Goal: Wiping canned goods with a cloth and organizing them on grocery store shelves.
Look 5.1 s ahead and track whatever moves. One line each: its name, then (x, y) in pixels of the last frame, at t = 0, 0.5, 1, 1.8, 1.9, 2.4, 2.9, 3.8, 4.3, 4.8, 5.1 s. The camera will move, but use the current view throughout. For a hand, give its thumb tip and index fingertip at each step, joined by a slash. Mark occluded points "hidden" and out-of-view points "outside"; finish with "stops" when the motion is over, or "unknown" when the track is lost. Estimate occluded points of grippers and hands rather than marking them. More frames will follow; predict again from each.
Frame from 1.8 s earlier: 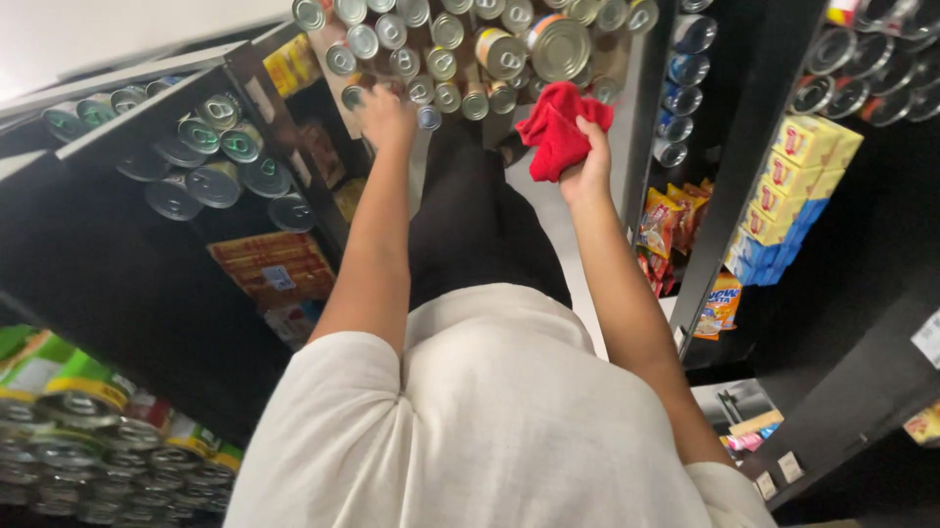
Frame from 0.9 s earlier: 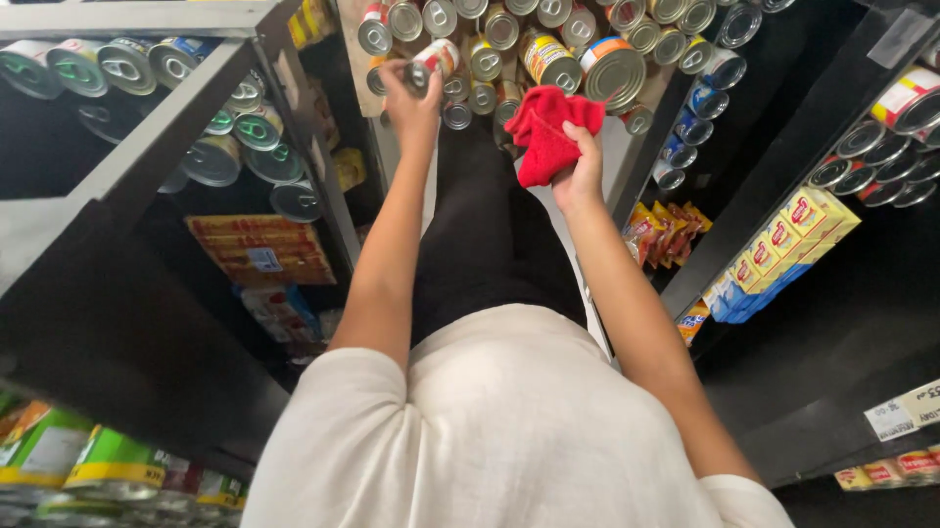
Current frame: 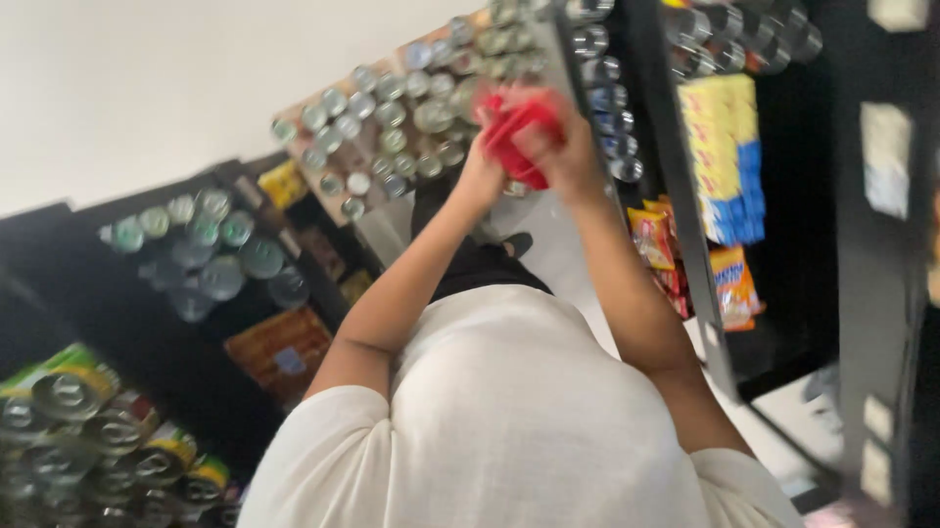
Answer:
red cloth: (521, 136) (826, 309) (782, 370) (878, 418) (868, 423) (906, 452) (917, 372) (709, 242) (502, 199) (424, 156) (397, 121)
red Hunt's beans can: (495, 109) (726, 298) (848, 378) (882, 424) (900, 434) (920, 414) outside outside stops
left hand: (461, 109)/(518, 120) (774, 271)/(743, 265) (882, 349)/(844, 377) (903, 425)/(895, 405) (927, 439)/(917, 417) (919, 454)/outside (939, 338)/outside (637, 226)/(645, 219) (451, 224)/(447, 220) (373, 175)/(358, 162) (367, 114)/(355, 83)
right hand: (517, 136)/(510, 106) (858, 301)/(855, 295) (763, 360)/(790, 377) (864, 427)/(853, 406) (851, 419)/(856, 402) (921, 440)/(908, 434) (939, 366)/outside (718, 232)/(736, 218) (494, 186)/(511, 163) (414, 157)/(413, 131) (387, 119)/(391, 97)

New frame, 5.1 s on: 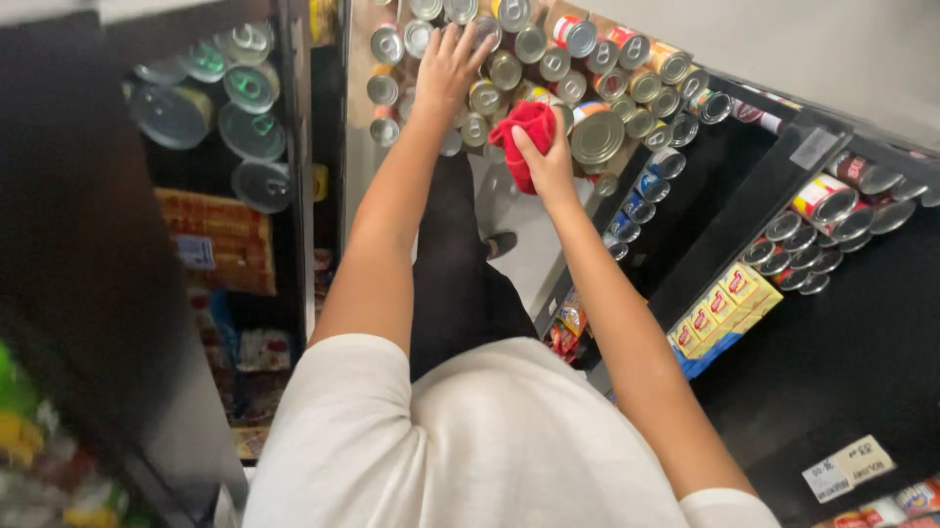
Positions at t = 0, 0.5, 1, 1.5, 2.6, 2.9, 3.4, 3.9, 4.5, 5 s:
red cloth: (524, 141) (529, 133) (536, 126) (539, 138) (695, 393) (672, 416) (574, 332) (520, 205) (508, 150) (484, 140)
red Hunt's beans can: hidden hidden hidden hidden (656, 396) (634, 417) (522, 373) hidden hidden hidden
red and yellow corned beef can: hidden hidden hidden hidden (706, 359) (679, 391) (549, 351) (437, 105) (448, 66) (441, 62)
left hand: (472, 67)/(491, 30) (478, 41)/(488, 11) (468, 46)/(484, 9) (477, 55)/(499, 29) (664, 378)/(666, 351) (647, 419)/(653, 393) (555, 382)/(550, 349) (443, 124)/(427, 86) (454, 82)/(438, 44) (385, 62)/(363, 55)
right hand: (518, 133)/(536, 110) (525, 123)/(539, 101) (533, 115)/(551, 91) (535, 128)/(546, 110) (717, 400)/(715, 362) (694, 429)/(695, 393) (587, 327)/(581, 293) (520, 188)/(528, 167) (508, 130)/(513, 115) (481, 119)/(489, 108)

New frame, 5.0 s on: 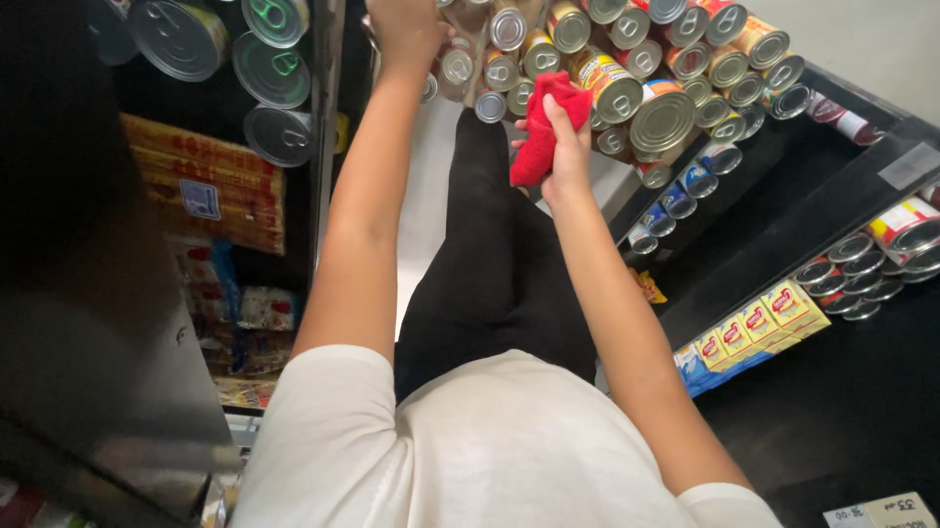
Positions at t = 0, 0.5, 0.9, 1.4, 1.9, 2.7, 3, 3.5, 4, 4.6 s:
red cloth: (548, 128) (532, 121) (509, 83) (553, 140) (693, 168) (681, 226) (669, 228) (696, 213) (697, 215) (708, 236)
red Hunt's beans can: hidden hidden (409, 146) (418, 170) (537, 194) hidden hidden hidden hidden (581, 136)
red Hunt's beans can: hidden (421, 22) (410, 63) (433, 106) (579, 146) (628, 183) (666, 203) (730, 185) (737, 190) (752, 210)
small red and white can: hidden hidden hidden (524, 92) (697, 144) (682, 135) stops
red can with white label panel: hidden hidden hidden hidden hidden hidden hidden (570, 18) (596, 44) (629, 79)
left hand: (442, 17)/(418, 7) (440, 35)/outside (401, 98)/(376, 77) (416, 132)/(402, 104) (553, 150)/(553, 144) (626, 196)/(621, 166) (675, 172)/(667, 163) (622, 11)/(621, 6) (610, 71)/(645, 12) (607, 86)/(608, 74)
right hand: (551, 103)/(558, 89) (532, 93)/(542, 105) (462, 55)/(464, 30) (526, 132)/(556, 94) (680, 163)/(723, 154) (670, 212)/(708, 168) (651, 220)/(686, 179) (693, 193)/(748, 158) (702, 192)/(753, 170) (727, 214)/(757, 195)

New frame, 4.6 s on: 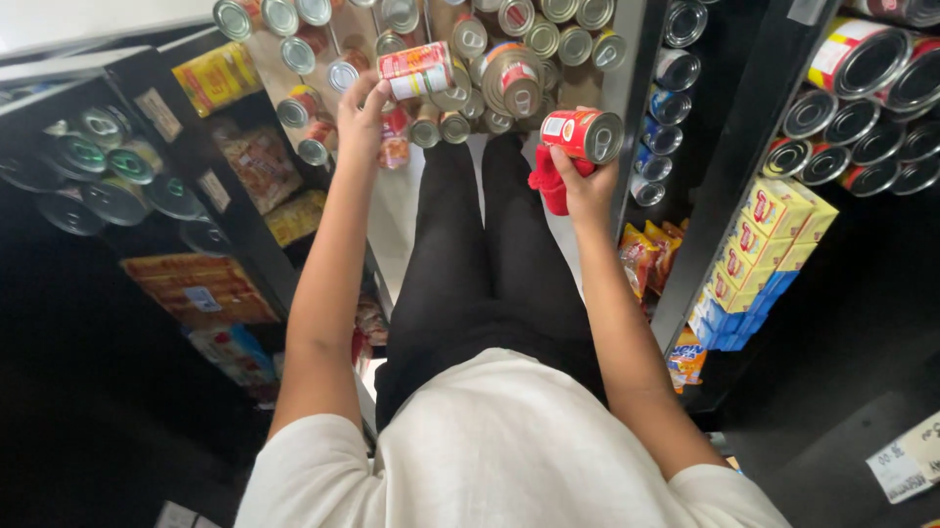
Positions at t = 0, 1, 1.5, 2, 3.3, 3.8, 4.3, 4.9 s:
red cloth: (551, 179) (609, 175) (610, 170) (618, 182) outside outside outside (525, 475)
red Hunt's beans can: (394, 139) hidden hidden hidden (293, 375) (305, 361) hidden hidden
red Hunt's beans can: (582, 135) (638, 128) (643, 127) (645, 137) (282, 352) (304, 325) (337, 369) (513, 442)
left hand: (383, 90)/(389, 78) (527, 35)/(504, 20) unknown
right hand: (555, 151)/(581, 118) (608, 145)/(643, 119) (620, 141)/(646, 126) (605, 155)/(636, 139) outside unknown

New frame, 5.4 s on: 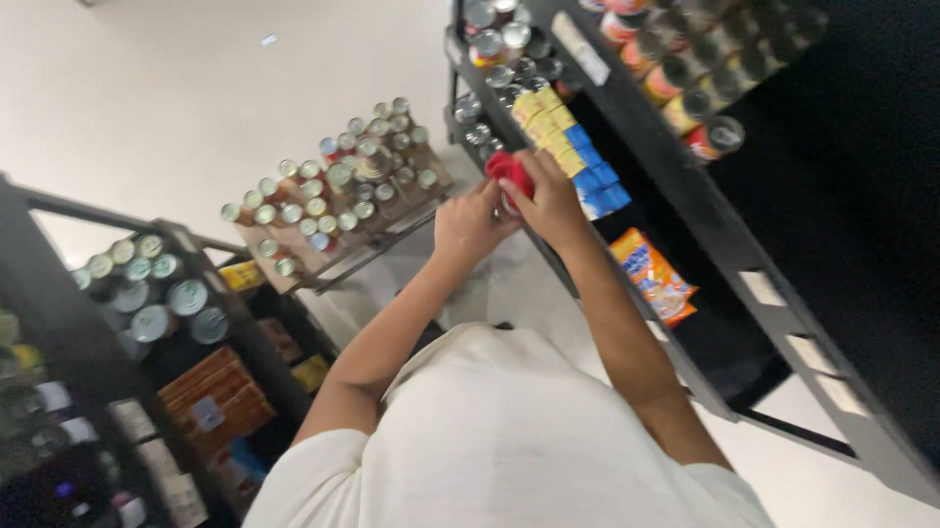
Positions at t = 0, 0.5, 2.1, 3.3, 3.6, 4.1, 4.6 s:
red cloth: (508, 173) (574, 210) (831, 447) (643, 232) (564, 198) (671, 196) (711, 222)
red Hunt's beans can: hidden hidden hidden (522, 247) (506, 240) (528, 222) (579, 252)
red Hunt's beans can: (501, 207) (552, 233) (579, 219) (573, 213) (550, 176) (591, 203) (646, 267)
left hand: (518, 226)/(497, 198) (567, 253)/(551, 221) (578, 252)/(582, 198) (568, 203)/(563, 217) (555, 176)/(553, 194) (578, 192)/(579, 205) (638, 289)/(635, 259)
right hand: (499, 187)/(507, 159) (567, 208)/(583, 195) (796, 377)/(849, 402) (644, 215)/(632, 232) (525, 197)/(558, 190) (663, 196)/(681, 195) (700, 201)/(708, 231)

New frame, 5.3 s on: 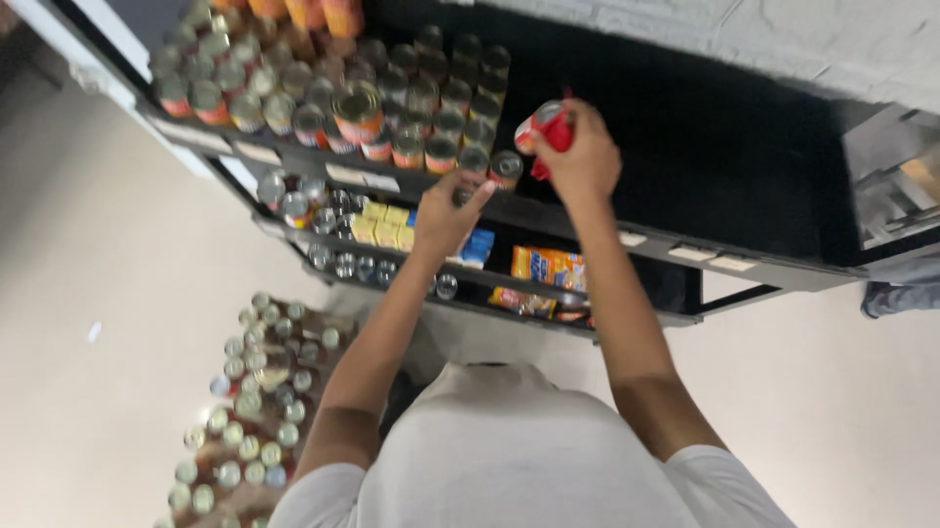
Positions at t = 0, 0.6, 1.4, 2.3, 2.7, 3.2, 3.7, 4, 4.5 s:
red cloth: (555, 142) (519, 153) (545, 211) (508, 235) (549, 234) (489, 236) (480, 229) (489, 231) (491, 231)
red Hunt's beans can: (464, 197) (452, 176) (487, 245) (485, 189) (486, 223) (473, 267) (437, 216) (440, 230) (449, 197)
red Hunt's beans can: (539, 126) (524, 133) (505, 143) stops
left hand: (496, 188)/(485, 185) (472, 168)/(471, 173) (455, 171)/(508, 177) (427, 163)/(462, 147) (489, 214)/(463, 177) (444, 213)/(482, 194) (448, 223)/(437, 195) (435, 221)/(461, 206) (465, 182)/(458, 180)
right hand: (531, 140)/(566, 109) (501, 147)/(520, 145) (562, 187)/(571, 204) (484, 217)/(500, 195) (552, 215)/(558, 225) (475, 220)/(486, 224) (458, 250)/(469, 224) (469, 219)/(477, 234) (467, 231)/(496, 217)

